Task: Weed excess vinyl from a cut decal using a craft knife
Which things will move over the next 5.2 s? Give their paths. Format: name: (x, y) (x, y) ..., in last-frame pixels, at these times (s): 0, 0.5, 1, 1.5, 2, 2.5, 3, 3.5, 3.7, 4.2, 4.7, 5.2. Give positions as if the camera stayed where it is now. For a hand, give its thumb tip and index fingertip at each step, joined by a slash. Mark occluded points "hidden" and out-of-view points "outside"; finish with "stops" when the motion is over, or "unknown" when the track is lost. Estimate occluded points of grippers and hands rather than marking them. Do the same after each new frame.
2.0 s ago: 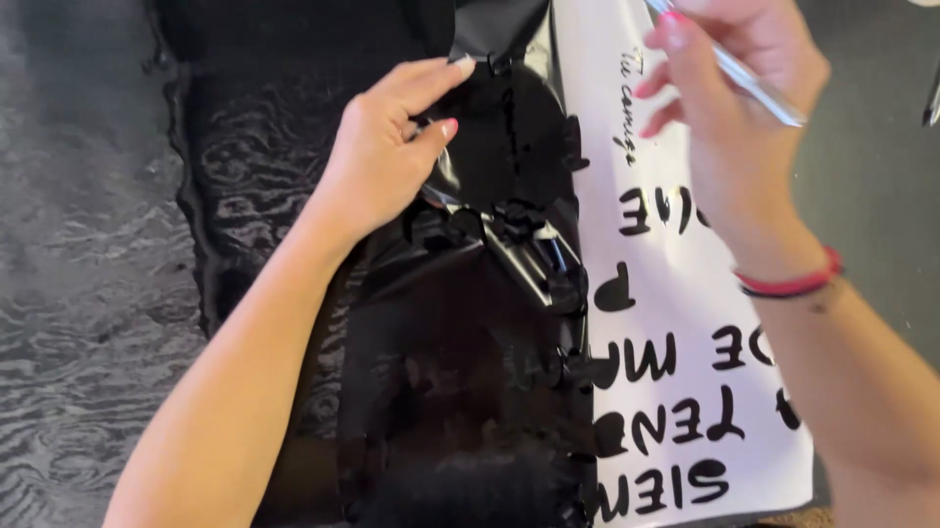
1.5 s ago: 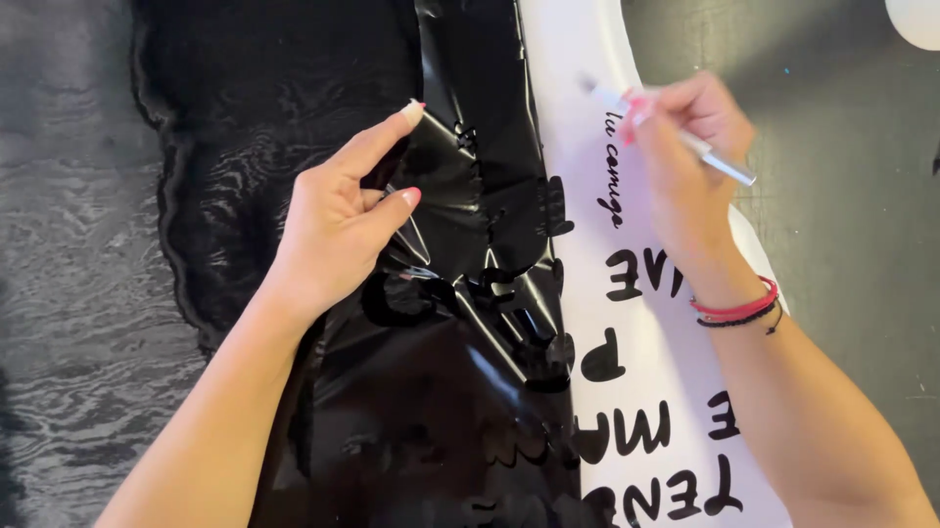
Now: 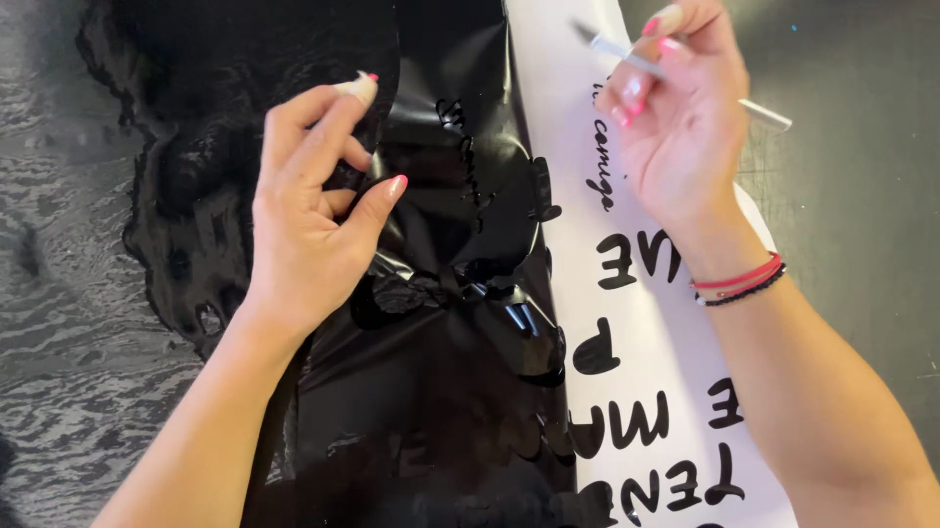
silver craft knife: (681, 78) (586, 125) (748, 1) (735, 26) (796, 8) (821, 52) (819, 71) (888, 46) (878, 119) (884, 131) outside (653, 264)
left hand: (397, 180)/(372, 85) (392, 185)/(367, 91) (390, 186)/(377, 104) (375, 229)/(326, 67) (380, 198)/(395, 151) (740, 302)/(797, 266) (743, 280)/(773, 318) (612, 161)/(466, 17) (592, 137)/outside (600, 145)/outside (522, 117)/outside (568, 156)/(631, 124)
right hand: (661, 49)/(666, 41) (568, 118)/(609, 22) outside outside outside (886, 12)/outside (880, 33)/(839, 1) (893, 12)/(816, 1) (777, 120)/(810, 103) (760, 113)/(794, 112) (860, 69)/(877, 40) (648, 241)/(648, 233)

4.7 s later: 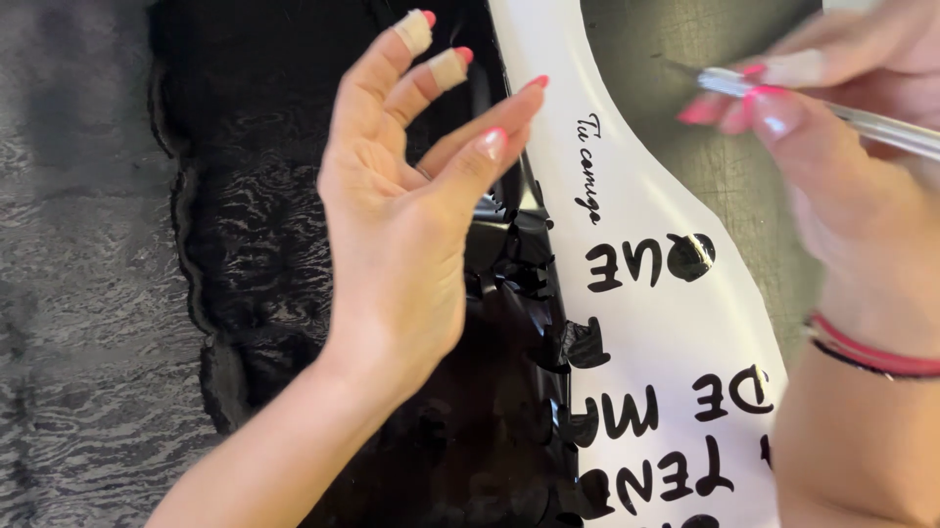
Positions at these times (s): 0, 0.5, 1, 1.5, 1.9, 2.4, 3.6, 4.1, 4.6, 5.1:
silver craft knife: (830, 111) (632, 267) (637, 278) (745, 160) (691, 125) (692, 128) (751, 100) (753, 90) (804, 167) (712, 284)
left hand: (509, 132)/(430, 30) (554, 172)/(602, 146) (560, 185)/(607, 163) (578, 204)/(609, 147) (566, 200)/(624, 152) (577, 183)/(663, 38) (604, 201)/(683, 37) unknown
right hand: (751, 100)/(762, 81) (628, 248)/(626, 240) (630, 256)/(623, 247) (713, 160)/(713, 171) (657, 138)/(659, 155) (654, 143)/(656, 159) (718, 91)/(714, 114) (724, 83)/(722, 93) (776, 154)/(747, 143) (700, 295)/(681, 252)

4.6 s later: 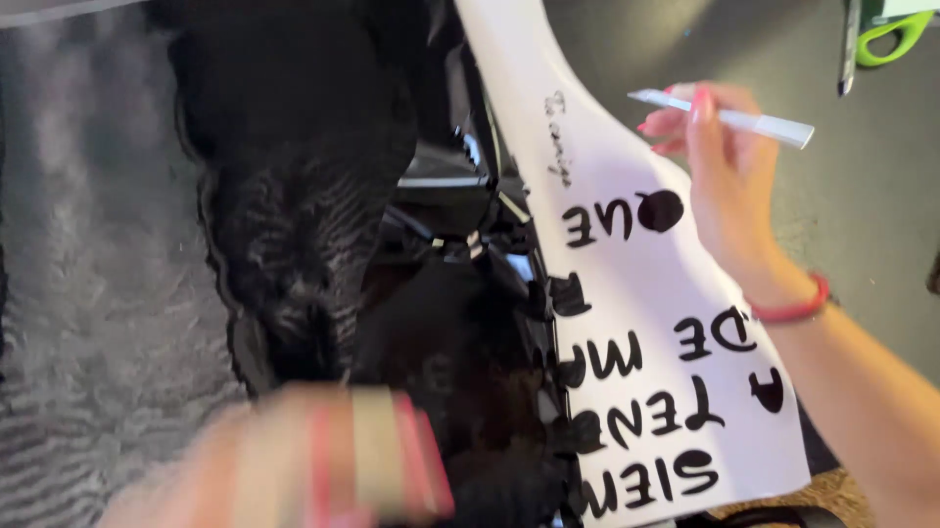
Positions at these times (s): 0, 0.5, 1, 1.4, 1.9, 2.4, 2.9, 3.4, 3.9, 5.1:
silver craft knife: (723, 116) (649, 227) (640, 237) (632, 238) (625, 234) (660, 497) (646, 520) (638, 520) (640, 501) (666, 495)
glossy black excess vinyl: (458, 279) (458, 279) (458, 279) (438, 309) (434, 317) (424, 323) (428, 330) (441, 328) (441, 331) (394, 327)
left hand: (345, 423)/(381, 349) (385, 387)/(350, 304) (293, 383)/(254, 342) (416, 451)/(386, 388) (403, 451)/(376, 404) (398, 442)/(368, 394) (385, 458)/(346, 357) (359, 440)/(370, 342) (356, 438)/(327, 339) (278, 449)/(245, 345)
right hand: (694, 107)/(674, 102) (636, 237)/(623, 205) (622, 239)/(614, 211) (618, 244)/(605, 213) (613, 243)/(597, 210) (640, 476)/(615, 471) (615, 501)/(644, 514) (615, 494)/(627, 511) (628, 485)/(622, 484) (650, 476)/(644, 459)

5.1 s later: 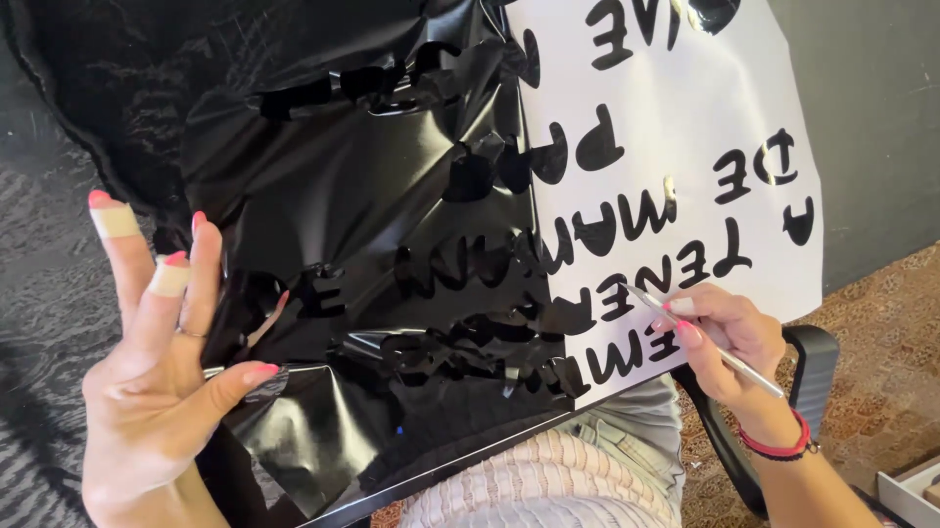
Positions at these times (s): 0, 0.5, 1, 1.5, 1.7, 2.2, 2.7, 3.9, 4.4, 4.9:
silver craft knife: (702, 340) (701, 337) (614, 165) (542, 158) (535, 159) (536, 156) (590, 130) (536, 169) outside outside
glossy black excess vinyl: (374, 205) (362, 197) (377, 206) (364, 210) (369, 205) (358, 223) (371, 214) (377, 200) (369, 171) (375, 125)
left hand: (269, 373)/(176, 260) (250, 355)/(177, 279) (274, 356)/(199, 263) (246, 331)/(105, 281) (184, 353)/(78, 317) (235, 425)/(95, 374) (245, 438)/(133, 400) (344, 126)/outside (355, 117)/outside (349, 107)/outside
right hand: (684, 324)/(677, 309) (687, 326)/(683, 304) (559, 210)/(557, 139) (496, 274)/(500, 165) (486, 274)/(494, 165) (496, 286)/(493, 157) (560, 170)/(546, 128) (495, 249)/(498, 175) outside outside

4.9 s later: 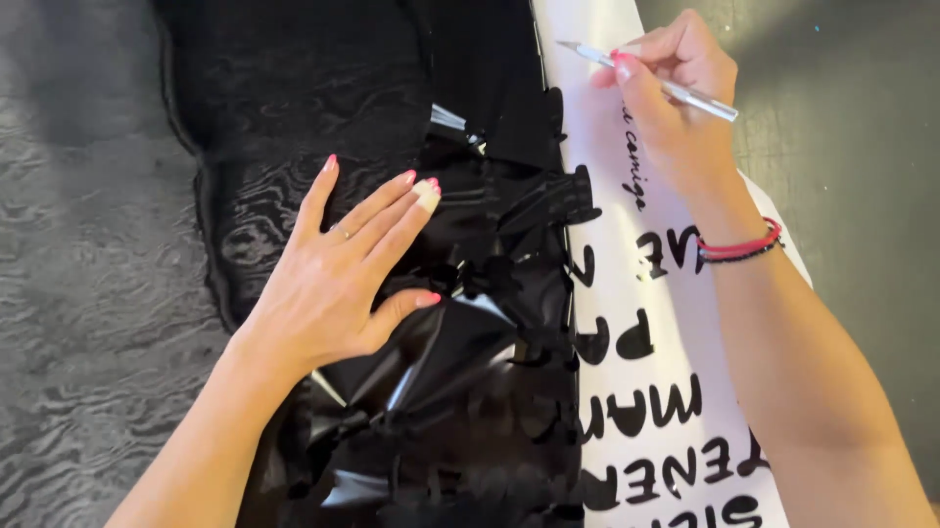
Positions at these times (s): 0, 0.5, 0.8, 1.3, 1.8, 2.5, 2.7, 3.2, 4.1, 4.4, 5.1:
silver craft knife: (649, 81) (601, 120) (612, 114) (612, 112) (642, 91) (670, 94) (655, 97) (686, 117) (628, 94) (628, 102) (663, 64)
glossy black excess vinyl: (463, 315) (465, 310) (475, 318) (480, 309) (484, 306) (483, 299) (480, 298) (480, 300) (475, 305) (472, 303) (445, 306)
left hand: (444, 295)/(433, 195) (443, 297)/(441, 195) (471, 301)/(470, 190) (470, 292)/(453, 191) (460, 295)/(438, 218) (432, 297)/(423, 225) (431, 296)/(416, 228) (430, 303)/(410, 216) (428, 297)/(408, 219) (429, 296)/(403, 220) (396, 305)/(377, 202)
right hand: (620, 63)/(632, 72) (580, 99)/(595, 112) (598, 89)/(604, 106) (606, 95)/(613, 110) (618, 74)/(622, 61) (638, 82)/(627, 87) (623, 85)/(611, 91) (653, 127)/(640, 120) (609, 101)/(607, 122) (617, 95)/(614, 109) (665, 37)/(650, 66)

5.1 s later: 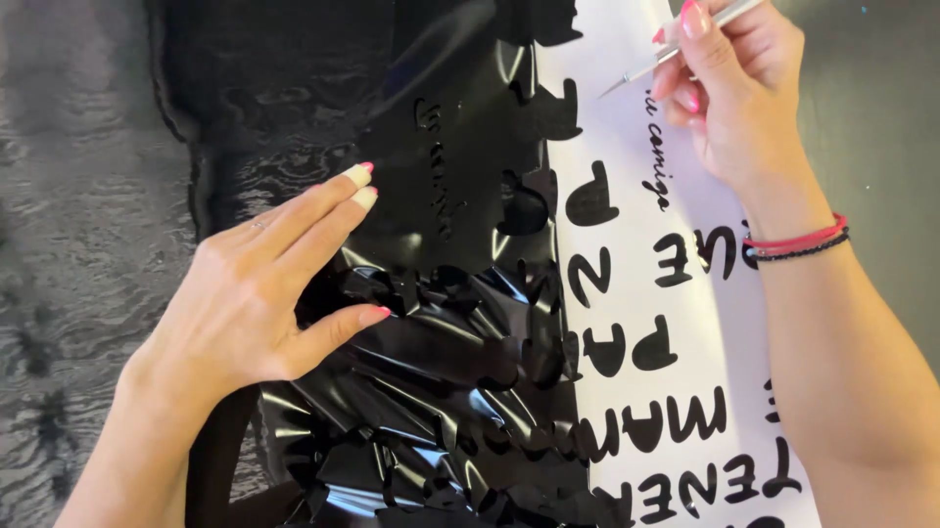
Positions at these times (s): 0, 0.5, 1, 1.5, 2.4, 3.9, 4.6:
silver craft knife: (686, 40) (728, 22) (674, 3) (634, 78) (645, 84) (620, 76) (607, 76)
glossy black excess vinyl: (441, 308) (436, 336) (424, 326) (430, 313) (443, 296) (425, 326) (422, 330)
left hand: (387, 306)/(367, 192) (380, 308)/(360, 179) (380, 304)/(364, 206) (381, 306)/(357, 204) (387, 306)/(359, 206) (326, 331)/(300, 209) (148, 298)/(272, 124)
right hand: (689, 9)/(671, 43) (690, 16)/(672, 43) outside/(631, 3) (603, 40)/(614, 59) (597, 48)/(609, 56) (589, 40)/(601, 56) (578, 61)/(576, 53)

